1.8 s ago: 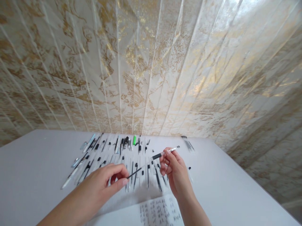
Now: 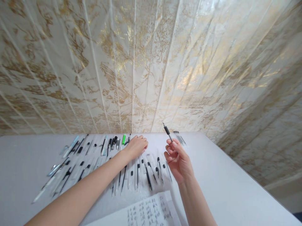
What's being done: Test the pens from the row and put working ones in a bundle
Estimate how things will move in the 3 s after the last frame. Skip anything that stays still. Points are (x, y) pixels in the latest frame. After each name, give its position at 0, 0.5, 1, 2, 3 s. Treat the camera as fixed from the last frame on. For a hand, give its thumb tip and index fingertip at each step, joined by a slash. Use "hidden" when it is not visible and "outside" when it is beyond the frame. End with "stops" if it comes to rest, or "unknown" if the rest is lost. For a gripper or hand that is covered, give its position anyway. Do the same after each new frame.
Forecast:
clear pen with black grip: (171, 138) (170, 137) (145, 148) (135, 154) (132, 153)
small metal pen tip: (138, 145) (133, 141) (126, 134) (120, 144) (113, 144)
left hand: (147, 150)/(146, 149) (151, 154)/(150, 152) (123, 133)/(125, 133) (123, 140)/(124, 140) (117, 138)/(120, 140)
right hand: (172, 142)/(173, 141) (172, 142)/(174, 141) (146, 152)/(145, 147) (142, 153)/(136, 165) (142, 153)/(140, 170)

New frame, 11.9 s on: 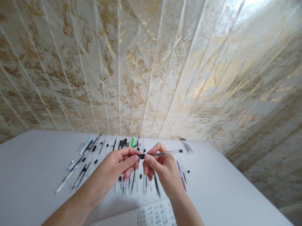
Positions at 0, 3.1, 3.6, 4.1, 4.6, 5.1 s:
clear pen with black grip: (160, 154) (186, 150) stops
frosted pen barrel: hidden hidden hidden (159, 149) (178, 159) (169, 160)
black ink refill: hidden hidden hidden (160, 156) (164, 158) (168, 160)
right hand: (145, 153)/(152, 156) (143, 143)/(145, 141) unknown

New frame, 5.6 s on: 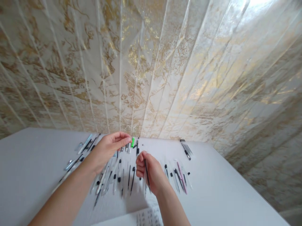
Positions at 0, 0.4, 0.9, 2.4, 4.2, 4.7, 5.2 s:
frosted pen barrel: (144, 175) (139, 163) (148, 162) (139, 172) (164, 161) (150, 167) (137, 176)
black ink refill: (147, 175) (144, 192) (143, 175) (122, 150) (145, 178) (137, 172) (118, 147)
small black pen tip: hidden (133, 144) (131, 149) (95, 130) hidden (118, 150) (121, 152)
left hand: (133, 139)/(132, 140) (134, 140)/(135, 141) (142, 148)/(141, 154) (116, 125)/(113, 129) unknown
right hand: (141, 152)/(142, 161) (132, 158)/(135, 172) (137, 154)/(131, 168) (124, 173)/(120, 172) (151, 151)/(153, 163) (134, 165)/(139, 173) (118, 181)/(122, 185)

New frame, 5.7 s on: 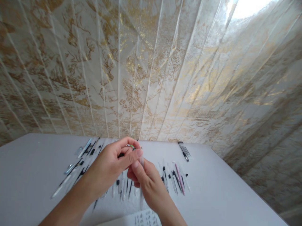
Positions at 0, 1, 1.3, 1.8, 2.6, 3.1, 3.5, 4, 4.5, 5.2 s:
frosted pen barrel: (142, 176) (142, 168) (141, 168) (140, 169) (138, 169) (144, 166) (142, 167) (144, 167) (147, 170) (144, 170)
small black pen tip: (121, 155) (135, 144) (129, 144) (136, 158) (140, 156) (142, 155) (140, 158) (142, 156) (145, 158) hidden
left hand: (142, 147)/(138, 148) (136, 141)/(138, 135) (133, 134)/(133, 137) (144, 146)/(142, 147) (145, 151)/(144, 153) (147, 142)/(144, 151) (148, 145)/(145, 153) (147, 144)/(147, 151) (148, 153)/(151, 157) (147, 154)/(147, 159)
right hand: (134, 157)/(126, 173) (131, 164)/(141, 178) (130, 165)/(138, 185) (128, 168)/(137, 183) (127, 169)/(133, 183) (133, 158)/(137, 179) (131, 164)/(137, 181) (133, 161)/(139, 181) (133, 163)/(141, 184) (131, 162)/(137, 186)

